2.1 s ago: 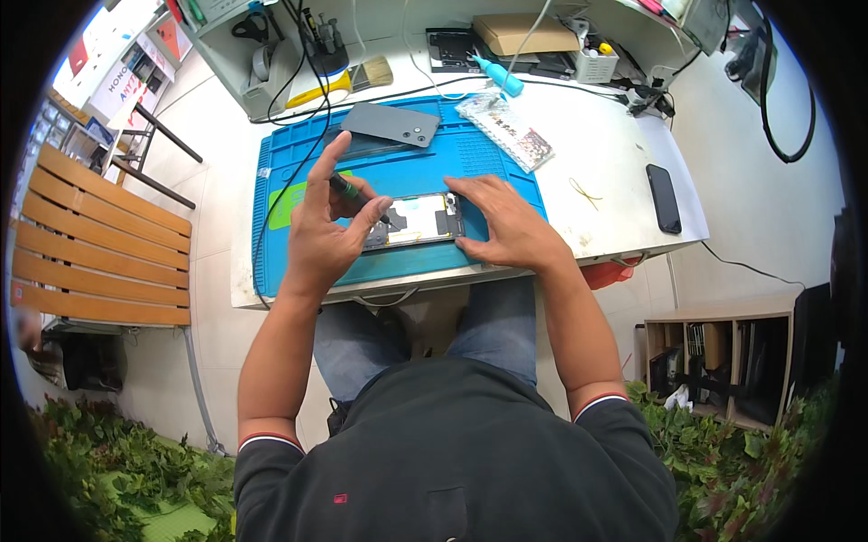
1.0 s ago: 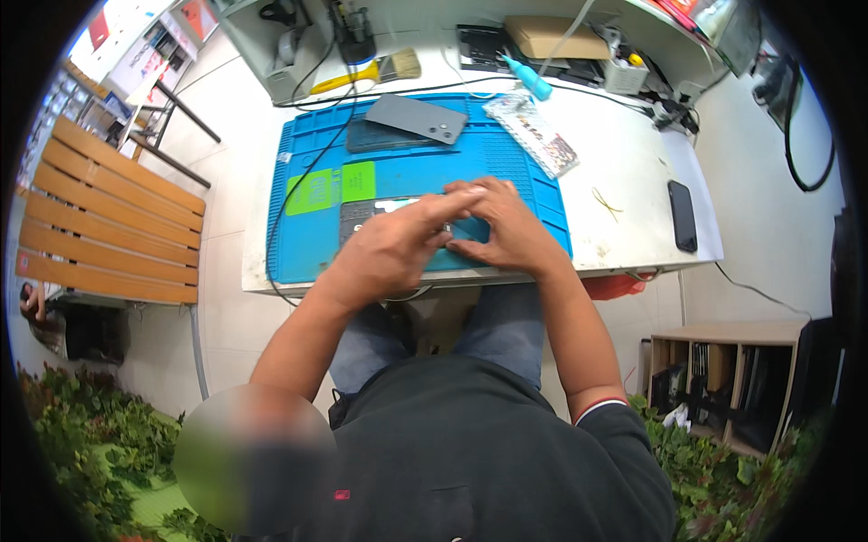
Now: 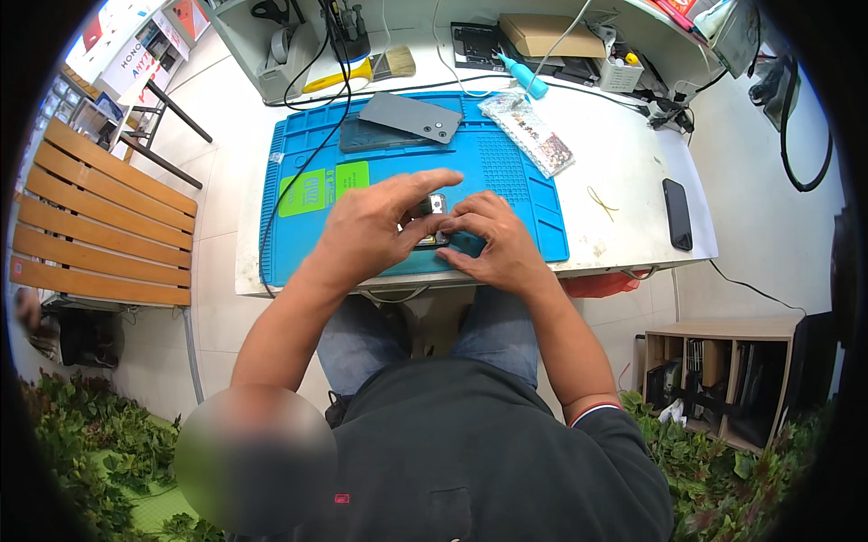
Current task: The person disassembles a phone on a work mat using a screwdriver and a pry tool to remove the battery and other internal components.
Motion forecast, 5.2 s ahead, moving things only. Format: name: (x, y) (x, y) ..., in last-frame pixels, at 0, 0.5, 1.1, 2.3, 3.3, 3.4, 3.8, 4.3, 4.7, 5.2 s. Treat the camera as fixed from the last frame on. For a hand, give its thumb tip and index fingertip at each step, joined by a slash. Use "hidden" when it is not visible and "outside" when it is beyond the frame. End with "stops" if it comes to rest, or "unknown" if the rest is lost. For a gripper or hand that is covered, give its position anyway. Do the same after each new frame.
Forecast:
green and black screwdriver: (422, 210) (425, 207) (424, 211) (408, 215) (412, 213) (412, 212) (426, 217) (436, 208) (444, 214) (436, 211)
left hand: (420, 222)/(450, 175) (434, 223)/(461, 165) (430, 230)/(457, 173) (435, 228)/(420, 170) (439, 223)/(427, 164) (440, 221)/(429, 164) (448, 231)/(460, 176) (452, 231)/(474, 173) (451, 233)/(486, 182) (437, 233)/(474, 178)
right hand: (445, 254)/(447, 233) (437, 244)/(446, 235) (443, 253)/(448, 233) (477, 173)/(485, 180) (453, 221)/(445, 197) (452, 221)/(443, 197) (452, 222)/(444, 199) (466, 220)/(452, 206) (467, 241)/(452, 230) (465, 247)/(450, 232)

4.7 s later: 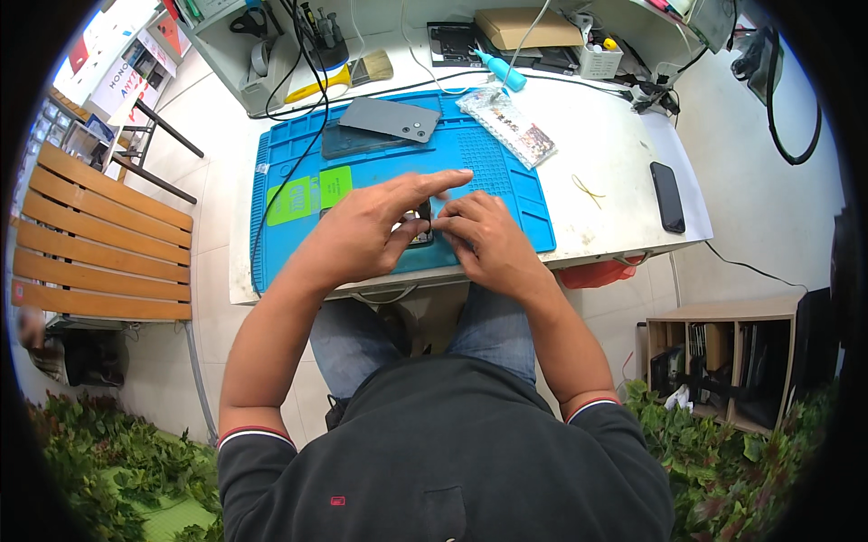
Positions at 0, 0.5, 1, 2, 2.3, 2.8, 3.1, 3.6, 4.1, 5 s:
green and black screwdriver: (425, 211) (418, 209) (420, 210) (304, 215) (306, 224) (303, 229) (261, 221) (396, 193) (393, 193) (415, 195)
left hand: (433, 229)/(463, 176) (420, 230)/(453, 173) (433, 227)/(454, 168) (334, 216)/(292, 166) (336, 226)/(292, 177) (333, 230)/(288, 179) (279, 220)/(249, 177) (423, 205)/(412, 146) (421, 204)/(408, 144) (427, 214)/(447, 159)
right hand: (453, 237)/(437, 227) (451, 243)/(435, 229) (452, 244)/(437, 231) (436, 228)/(435, 224) (438, 247)/(432, 242) (354, 140)/(352, 135) (412, 178)/(400, 156) (427, 246)/(424, 195) unknown

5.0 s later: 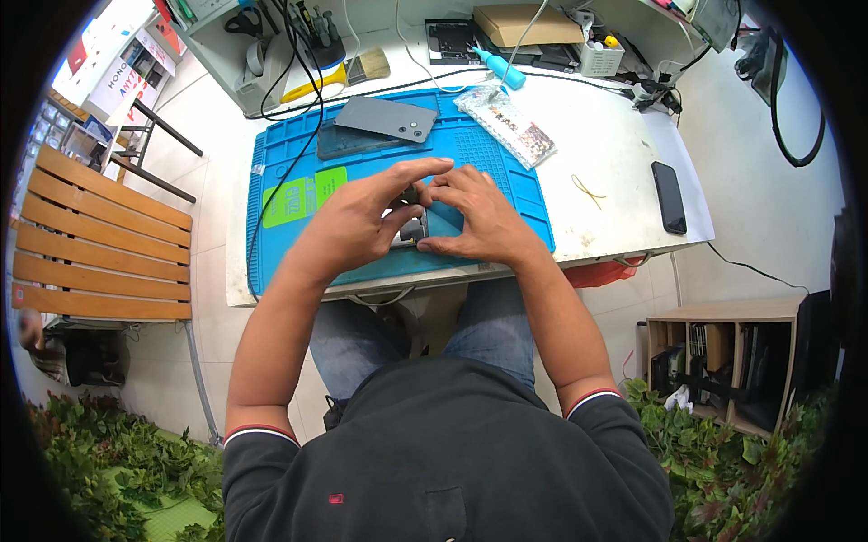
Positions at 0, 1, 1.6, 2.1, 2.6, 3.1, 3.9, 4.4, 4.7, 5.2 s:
green and black screwdriver: (410, 196) (414, 192) (405, 193) (367, 195) (265, 201) (343, 182) (410, 178) stops
left hand: (423, 216)/(442, 160) (426, 212)/(455, 156) (422, 223)/(438, 155) (399, 208)/(366, 145) (291, 194)/(241, 162) (371, 192)/(342, 129) (427, 196)/(445, 137) (419, 206)/(452, 138) (424, 208)/(455, 136) (423, 206)/(446, 141)
right hand: (425, 250)/(423, 198) (434, 252)/(435, 214) (431, 244)/(434, 214) (422, 239)/(424, 214) (347, 138)/(351, 133) (423, 247)/(423, 196) (423, 246)/(422, 200) (445, 222)/(444, 200) (444, 218)/(445, 207) (455, 199)/(461, 199)

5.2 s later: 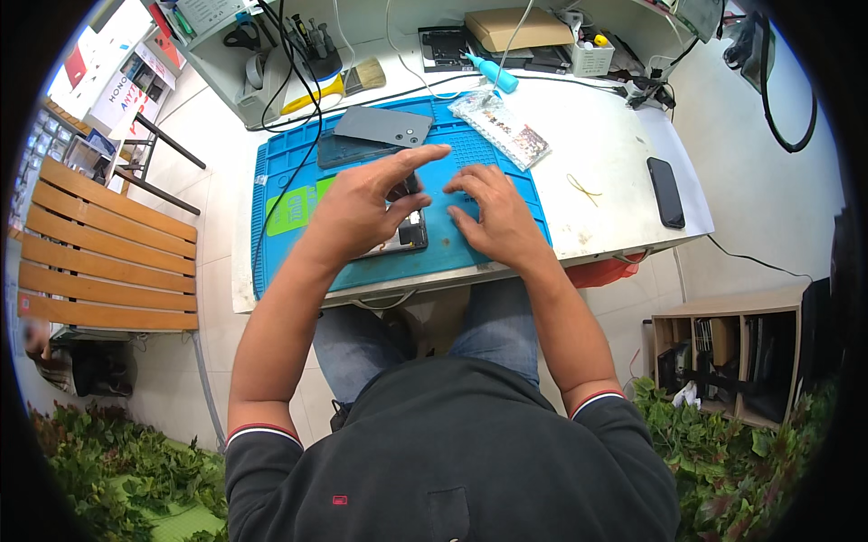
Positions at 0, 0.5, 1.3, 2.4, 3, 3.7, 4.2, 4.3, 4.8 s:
green and black screwdriver: (411, 183) (389, 181) (249, 226) (399, 190) (402, 177) (400, 176) (395, 179) stops
left hand: (421, 210)/(441, 145) (415, 196)/(398, 131) (269, 220)/(234, 189) (414, 204)/(429, 146) (421, 199)/(432, 146) (411, 200)/(429, 147) (408, 198)/(421, 142) (409, 198)/(420, 141) (410, 202)/(407, 134)
right hand: (453, 202)/(458, 202) (439, 220)/(437, 206) (341, 139)/(349, 137) (423, 233)/(416, 197) (442, 217)/(431, 204) stops

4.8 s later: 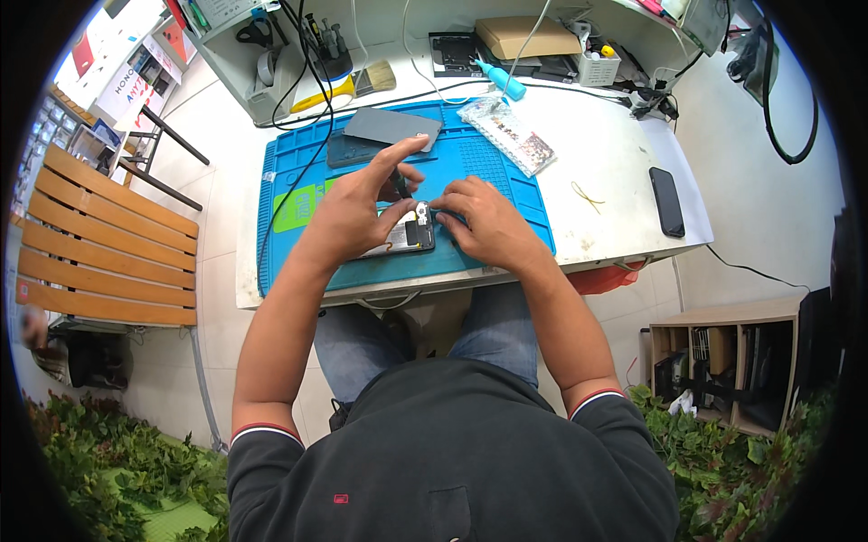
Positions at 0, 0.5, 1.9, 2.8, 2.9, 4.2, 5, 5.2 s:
green and black screwdriver: (400, 183) (338, 186) (389, 174) (410, 165) (407, 162) (412, 171) (285, 173) (249, 210)
left hand: (418, 204)/(418, 137) (366, 195)/(331, 140) (411, 187)/(393, 125) (427, 189)/(437, 135) (424, 183)/(435, 130) (427, 190)/(439, 129) (306, 170)/(266, 139) (272, 204)/(240, 173)
right hand: (442, 221)/(436, 211) (427, 222)/(424, 217) (425, 248)/(428, 204) (426, 247)/(428, 203) (427, 241)/(428, 204) (459, 197)/(445, 192) (355, 153)/(368, 149) (379, 161)/(383, 149)

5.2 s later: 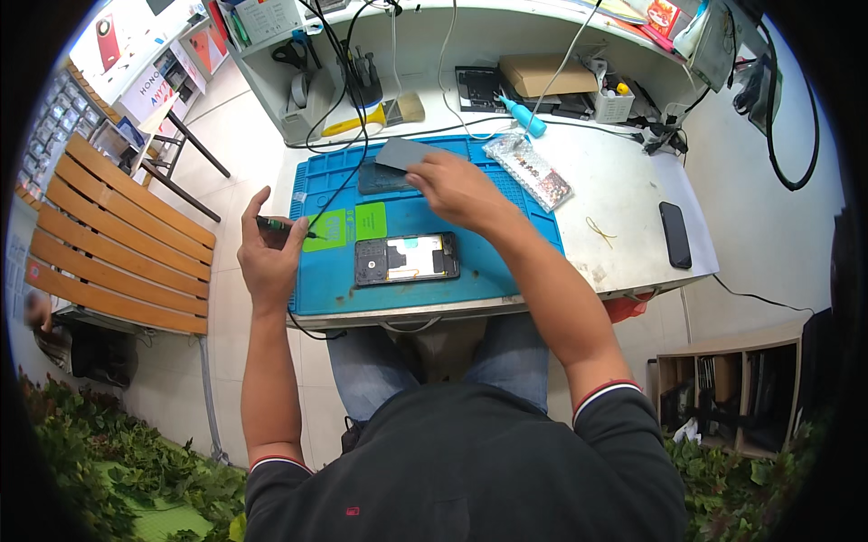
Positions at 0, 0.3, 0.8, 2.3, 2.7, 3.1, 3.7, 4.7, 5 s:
green and black screwdriver: (282, 226) (356, 206) (430, 206) (451, 203) (445, 204) (423, 200) (293, 235) (328, 218) (313, 218)
opened phone with exposed internals: (407, 259) (410, 259) (414, 261) (415, 259) (415, 259) (415, 259) (410, 258) (407, 257) (405, 228)
left hand: (306, 223)/(276, 189) (377, 210)/(351, 163) (448, 217)/(440, 164) (463, 221)/(477, 169) (460, 227)/(472, 169) (448, 215)/(426, 153) (320, 235)/(275, 193) (345, 229)/(332, 182) (338, 217)/(327, 190)
right hand: (410, 190)/(414, 179) (454, 282)/(461, 235) (451, 287)/(456, 235) (465, 258)/(470, 230) (467, 253)/(471, 236) (462, 247)/(462, 232) (458, 240)/(458, 233) (428, 279)/(416, 244) (426, 239)/(421, 228)

